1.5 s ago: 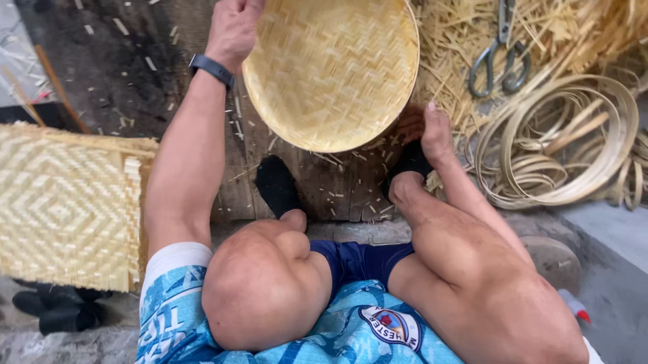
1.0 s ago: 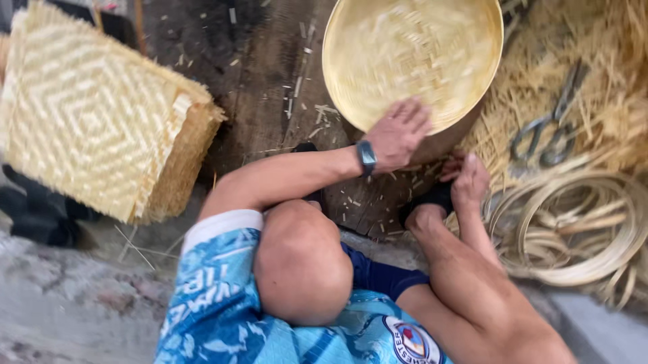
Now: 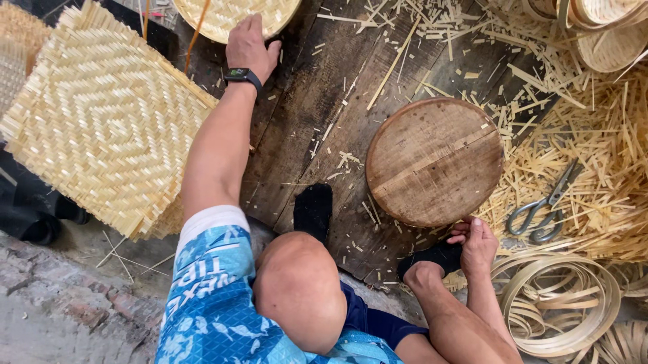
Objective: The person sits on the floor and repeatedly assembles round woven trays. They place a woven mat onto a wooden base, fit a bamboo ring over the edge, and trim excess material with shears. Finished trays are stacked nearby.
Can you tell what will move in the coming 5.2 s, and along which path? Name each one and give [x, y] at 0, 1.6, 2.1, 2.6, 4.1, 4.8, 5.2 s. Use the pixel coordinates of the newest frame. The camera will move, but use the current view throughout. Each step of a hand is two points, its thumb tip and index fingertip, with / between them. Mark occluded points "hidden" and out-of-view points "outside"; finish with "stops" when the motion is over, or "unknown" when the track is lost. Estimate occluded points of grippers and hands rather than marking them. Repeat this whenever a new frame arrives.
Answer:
round woven bamboo tray: [237, 10] outside outside outside outside hidden hidden
square woven bamboo mat: [109, 121] [109, 121] [109, 121] [109, 121] [109, 121] [127, 121] [121, 128]
right hand: [477, 219]/[463, 218] [371, 25]/[377, 51] [368, 24]/[375, 52] [368, 16]/[374, 45] [400, 28]/[397, 41] [484, 189]/[490, 201] [549, 274]/[554, 271]

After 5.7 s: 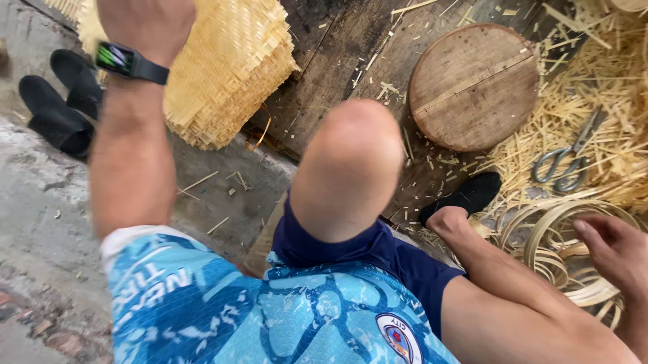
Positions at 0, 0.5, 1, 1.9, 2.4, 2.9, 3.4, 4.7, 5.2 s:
square woven bamboo mat: [317, 61] [515, 88] [474, 87] [478, 93] [472, 93] [457, 113] stops
bamboo ring: hidden hidden hidden [582, 226] [598, 261] [587, 278] outside [470, 125] [425, 112]
right hand: [578, 223]/[580, 222] [538, 112]/[548, 124] [485, 119]/[523, 116] [434, 123]/[456, 94] [521, 212]/[546, 216] [518, 267]/[527, 271] [595, 290]/[593, 294] unknown

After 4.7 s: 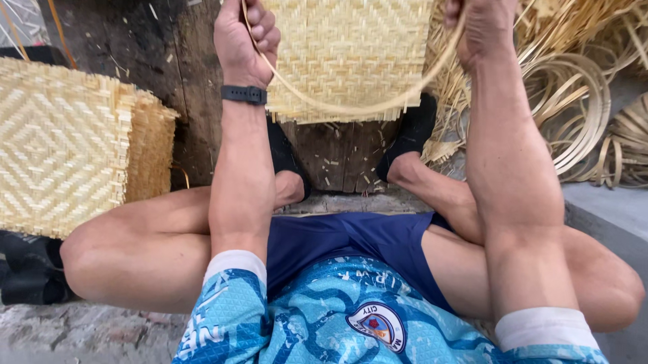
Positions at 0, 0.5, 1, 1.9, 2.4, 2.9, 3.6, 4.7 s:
square woven bamboo mat: [346, 51] [346, 51] [346, 51] [346, 51] [355, 39] [331, 28] [341, 40] [346, 49]
bamboo ring: [354, 45] [345, 48] [349, 38] [346, 65] [340, 43] [332, 13] [342, 33] [346, 44]
left hand: outside/[243, 7] [271, 28]/[262, 26] [273, 28]/[269, 22] [283, 30]/[278, 26] unknown

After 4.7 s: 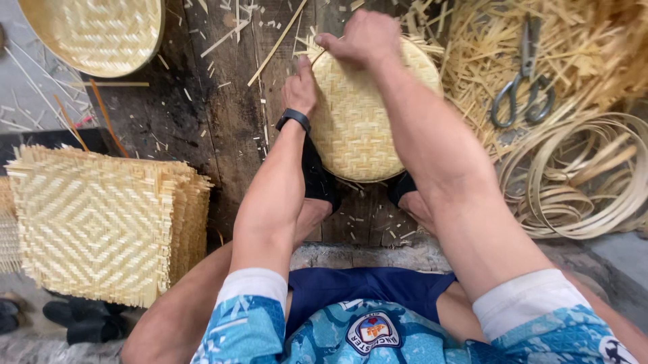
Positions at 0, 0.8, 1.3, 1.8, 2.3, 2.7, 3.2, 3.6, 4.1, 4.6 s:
square woven bamboo mat: [370, 111] [383, 94] [448, 95] [438, 92] [449, 96] [470, 107] [475, 95] [441, 85] [434, 87] [436, 92]
round wooden base: hidden hidden [395, 70] [396, 89] [402, 97] [409, 106] [403, 96] [394, 91] stops
bamboo ring: [370, 109] [363, 86] [381, 82] [395, 91] [401, 99] [408, 106] [403, 96] [394, 91] stops
metal shears: [525, 79] [525, 79] [525, 79] [525, 79] [525, 79] [525, 79] [506, 85] [489, 126] [468, 96] [458, 80]
left hand: [301, 59]/[310, 95] [297, 65]/[302, 72] [286, 40]/[318, 24] [352, 92]/[318, 76] [367, 112]/[346, 69] [433, 120]/[408, 77] [413, 133]/[432, 80] [401, 136]/[433, 93] [405, 139]/[434, 95] [388, 147]/[432, 115]
right hand: [321, 39]/[359, 39] [459, 113]/[463, 109] [515, 86]/[480, 74] [438, 97]/[467, 67] [419, 96]/[455, 51] [503, 94]/[532, 85] [497, 113]/[515, 96] [475, 139]/[492, 132] [470, 105]/[484, 100] [462, 91]/[486, 73]

